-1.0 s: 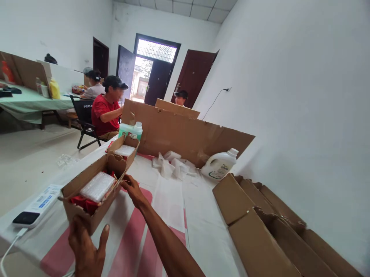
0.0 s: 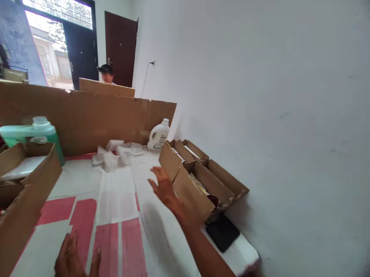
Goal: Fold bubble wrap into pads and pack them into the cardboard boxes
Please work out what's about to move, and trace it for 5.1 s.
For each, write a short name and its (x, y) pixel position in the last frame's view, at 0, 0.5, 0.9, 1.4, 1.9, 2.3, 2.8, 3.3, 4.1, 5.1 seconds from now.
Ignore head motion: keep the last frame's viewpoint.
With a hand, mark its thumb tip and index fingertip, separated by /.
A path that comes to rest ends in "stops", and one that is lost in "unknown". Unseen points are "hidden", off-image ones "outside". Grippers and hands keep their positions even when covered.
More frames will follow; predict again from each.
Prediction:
cardboard box with white and purple cartons: (175, 158) (175, 160) (168, 161) (133, 174) (133, 177) stops
clear bubble wrap sheet: (110, 161) (110, 161) (107, 159) (74, 237) (100, 261) (120, 267) (126, 275) outside (143, 273) (137, 274)
right hand: (149, 181)/(147, 171) (172, 156)/(174, 153) (165, 160)/(164, 160) (141, 176)/(138, 181) (117, 247)/(123, 223) outside (130, 270)/(132, 274) (166, 266)/(169, 273) (187, 274)/outside (160, 271)/(165, 230)

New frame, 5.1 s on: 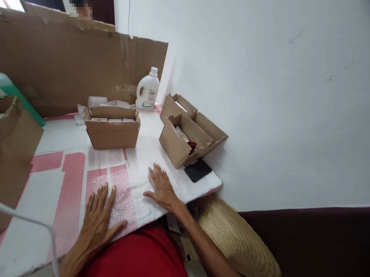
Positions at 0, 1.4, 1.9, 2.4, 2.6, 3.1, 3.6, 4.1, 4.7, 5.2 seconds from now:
clear bubble wrap sheet: (126, 197) (121, 199) (122, 197) (124, 199) (122, 196) (122, 198) (122, 197) (121, 195) (122, 197) (138, 190)
left hand: (122, 219)/(115, 191) (91, 212)/(89, 210) (110, 216)/(113, 202) (119, 221)/(124, 204) (119, 224)/(123, 205) (119, 221)/(124, 203) (120, 220)/(124, 203) (112, 220)/(115, 208) (101, 215)/(93, 225) (138, 197)/(134, 203)
right hand: (144, 194)/(149, 170) (156, 196)/(154, 198) (155, 195)/(155, 199) (156, 196)/(155, 192) (120, 224)/(121, 200) (145, 208)/(152, 189) (152, 182)/(152, 186) (123, 211)/(118, 208) (124, 217)/(119, 211) (128, 221)/(122, 220)

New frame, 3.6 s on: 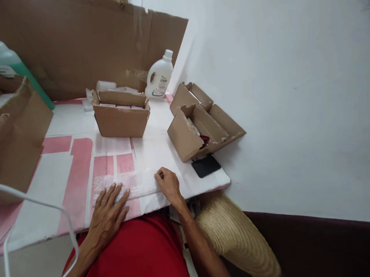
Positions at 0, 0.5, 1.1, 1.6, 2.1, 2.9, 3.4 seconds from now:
clear bubble wrap sheet: (127, 185) (126, 183) (128, 185) (145, 180) (147, 180) (151, 177) (160, 185)
left hand: (124, 206)/(129, 191) (117, 205)/(120, 194) (106, 200)/(98, 209) (143, 187)/(138, 192) (137, 190)/(139, 187) (144, 186)/(140, 173) (151, 195)/(160, 181)
right hand: (158, 174)/(157, 177) (128, 199)/(123, 195) (128, 204)/(124, 198) (132, 208)/(127, 206) (143, 201)/(140, 189) (152, 188)/(149, 187) (164, 190)/(163, 187)

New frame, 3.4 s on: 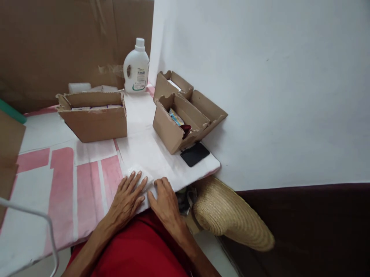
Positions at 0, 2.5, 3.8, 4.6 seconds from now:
cardboard box with white and purple cartons: (95, 117) (87, 113) (38, 134) (13, 130)
clear bubble wrap sheet: (146, 185) (5, 124) stops
left hand: (140, 196)/(147, 180) (96, 158)/(99, 157) (57, 163)/(19, 165) (64, 155)/(28, 155)
right hand: (153, 189)/(151, 185) (100, 90)/(100, 92) (71, 103)/(62, 110) unknown

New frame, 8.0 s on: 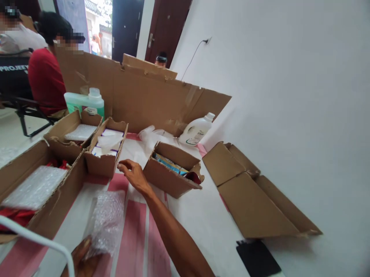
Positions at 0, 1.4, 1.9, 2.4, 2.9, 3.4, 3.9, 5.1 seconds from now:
clear bubble wrap sheet: hidden outside (178, 268) outside outside outside (176, 270) (174, 267)
right hand: (121, 164)/(119, 162) outside outside/(140, 238) outside/(182, 253) outside outside outside outside/(194, 269)

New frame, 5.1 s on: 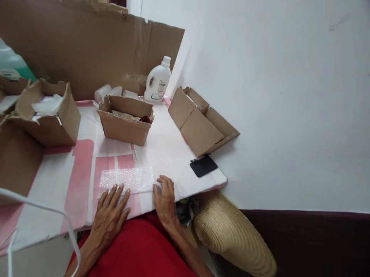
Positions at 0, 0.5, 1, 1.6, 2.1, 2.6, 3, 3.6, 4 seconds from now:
clear bubble wrap sheet: (127, 181) (126, 179) (124, 179) (130, 179) (131, 180) (142, 172) (142, 172) (139, 177) (138, 182)
left hand: (125, 207)/(130, 191) (126, 206)/(131, 190) (134, 203)/(134, 188) (109, 199)/(104, 192) (117, 194)/(107, 201) (140, 178)/(133, 184) (139, 179)/(137, 184) (133, 174)/(125, 171) (130, 184)/(125, 184)
right hand: (155, 187)/(152, 182) (136, 210)/(145, 183) (144, 195)/(146, 175) (132, 202)/(126, 192) (131, 201)/(127, 193) (135, 199)/(129, 194) (141, 199)/(137, 188) (133, 196)/(137, 182) (146, 194)/(141, 187)

